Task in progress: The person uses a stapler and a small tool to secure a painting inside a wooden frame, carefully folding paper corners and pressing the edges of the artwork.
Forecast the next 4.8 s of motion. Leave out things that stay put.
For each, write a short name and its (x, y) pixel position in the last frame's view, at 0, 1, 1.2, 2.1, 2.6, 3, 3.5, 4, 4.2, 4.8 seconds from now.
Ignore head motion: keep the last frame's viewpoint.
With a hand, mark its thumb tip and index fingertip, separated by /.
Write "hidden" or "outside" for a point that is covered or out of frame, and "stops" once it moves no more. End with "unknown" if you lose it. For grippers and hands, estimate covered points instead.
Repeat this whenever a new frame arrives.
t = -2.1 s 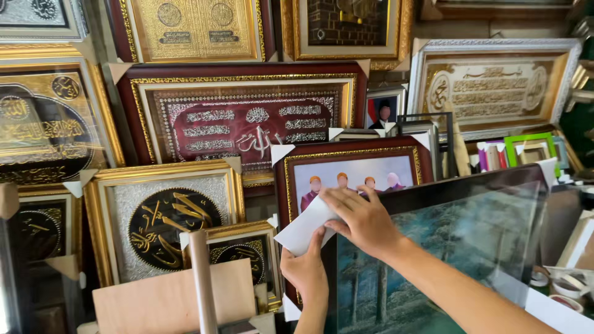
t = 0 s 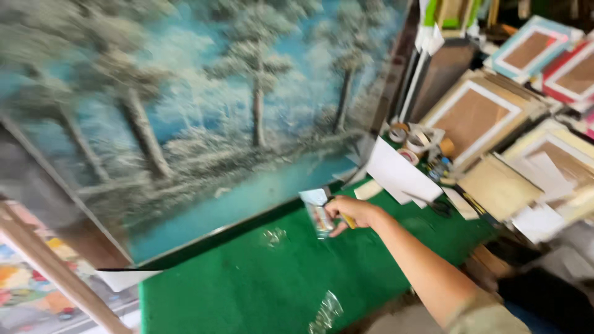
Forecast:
black-framed forest painting: hidden (254, 222) outside outside outside outside (266, 140) (262, 118) (257, 125) (258, 139)
metal staple gun: (318, 213) outside (91, 288) outside outside outside outside outside outside outside
white paper corner cover: hidden outside outside outside outside outside outside (2, 34) (2, 37) outside
right hand: (330, 222)/(320, 221) outside/(79, 97) (59, 268)/(55, 265) outside outside outside outside outside outside outside

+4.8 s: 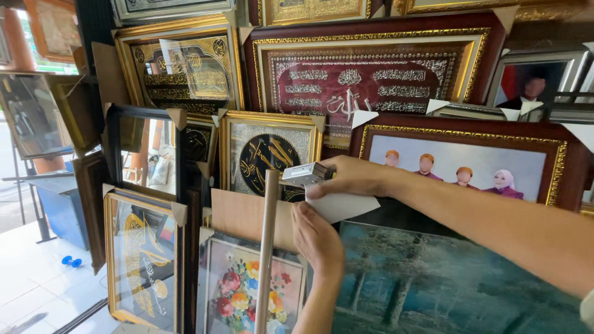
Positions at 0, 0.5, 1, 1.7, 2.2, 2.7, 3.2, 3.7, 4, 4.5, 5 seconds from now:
black-framed forest painting: (455, 292) outside outside outside outside (478, 310) (494, 308) (501, 287) (513, 272) (456, 249) (452, 241)
metal staple gun: (306, 174) (312, 301) outside outside (275, 332) (349, 187) (467, 188) (522, 179) (583, 170) outside outside
white paper corner cover: (342, 206) outside outside outside outside (321, 196) (326, 175) (344, 163) (365, 149) (362, 157) (369, 159)
left hand: (301, 212)/(316, 215) outside outside outside outside (286, 193)/(296, 193) (298, 169)/(294, 175) (493, 190)/(461, 182) (515, 180)/(479, 163) (488, 180)/(456, 169) (522, 202)/(495, 154)
right hand: (311, 199)/(308, 193) (292, 248)/(303, 284) outside outside outside/(283, 328) (357, 227)/(364, 185) (458, 229)/(484, 186) (514, 213)/(540, 178) (570, 197)/(587, 166) outside outside

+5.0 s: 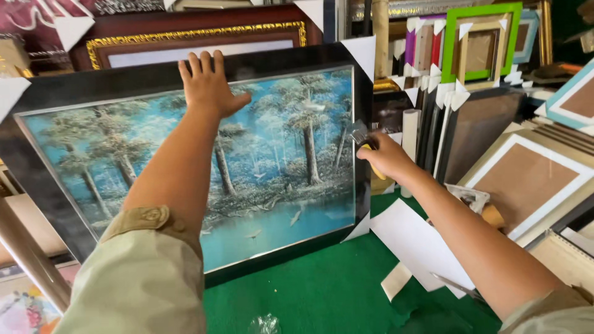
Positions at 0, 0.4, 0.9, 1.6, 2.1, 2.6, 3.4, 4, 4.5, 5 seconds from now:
black-framed forest painting: (209, 167) (218, 167) (217, 167) (214, 166) (221, 170) (219, 184) outside outside outside (309, 305)
metal staple gun: (364, 144) (375, 203) (393, 252) (445, 266) (436, 268) stops
white paper corner cover: (9, 95) hidden hidden hidden outside outside outside outside hidden hidden
right hand: (357, 158)/(358, 150) (362, 208)/(370, 204) (381, 261)/(398, 260) (416, 259)/(423, 245) (291, 120)/(295, 76) (242, 106)/(243, 65) outside outside outside outside/(565, 332)

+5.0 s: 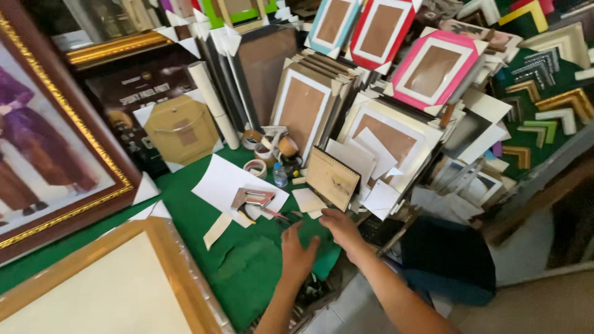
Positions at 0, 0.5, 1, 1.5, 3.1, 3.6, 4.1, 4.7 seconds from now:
white plastic bag: (436, 204) (436, 204) (436, 204) (439, 201) (446, 193) (448, 180) (456, 169) (456, 169)
left hand: (322, 240)/(306, 224) (413, 243)/(408, 238) (461, 225)/(453, 224) (451, 198)/(446, 198) (456, 186)/(456, 186) (463, 180)/(461, 178) (477, 164)/(474, 165) (480, 158)/(473, 159)
right hand: (321, 220)/(323, 213) (412, 211)/(413, 210) (469, 218)/(463, 220) (467, 172)/(468, 175) (439, 203)/(445, 208) (443, 182)/(446, 191) (480, 175)/(476, 183) (484, 188)/(490, 192)

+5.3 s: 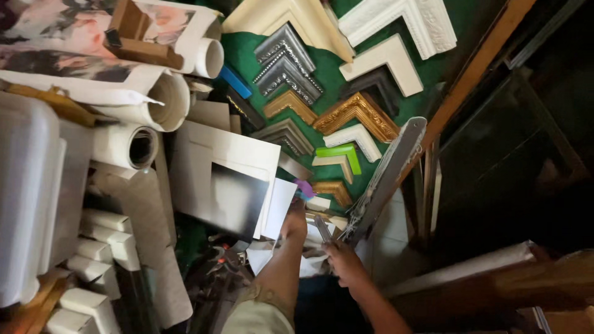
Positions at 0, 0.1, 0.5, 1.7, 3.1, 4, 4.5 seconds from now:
screwdriver: (323, 231) (324, 231) (309, 204) hidden hidden hidden hidden
left hand: (303, 194)/(291, 193) (305, 197)/(301, 199) (305, 216)/(307, 213) unknown
right hand: (323, 251)/(324, 258) (326, 252)/(324, 258) (314, 219)/(314, 233) unknown

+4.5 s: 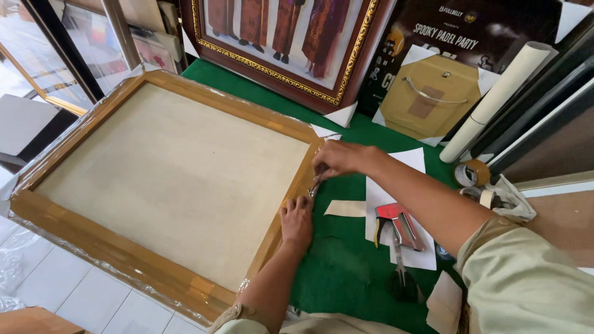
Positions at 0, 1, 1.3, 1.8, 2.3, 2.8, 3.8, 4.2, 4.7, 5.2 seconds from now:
left hand: (312, 216)/(315, 204) (317, 198)/(319, 190) (308, 199)/(317, 191) (311, 194)/(316, 192) (312, 198)/(312, 194) (318, 195)/(311, 194) (321, 190)/(309, 190) (308, 193)/(299, 191) (302, 190)/(295, 191) (304, 192)/(295, 193)
right hand: (317, 187)/(315, 180) (306, 167)/(317, 165) (316, 182)/(312, 178) (300, 181)/(311, 178) (312, 179)/(316, 171) (306, 168)/(326, 163) (313, 174)/(327, 170) (317, 176)/(332, 177) (323, 185)/(314, 181) (312, 178)/(326, 175)

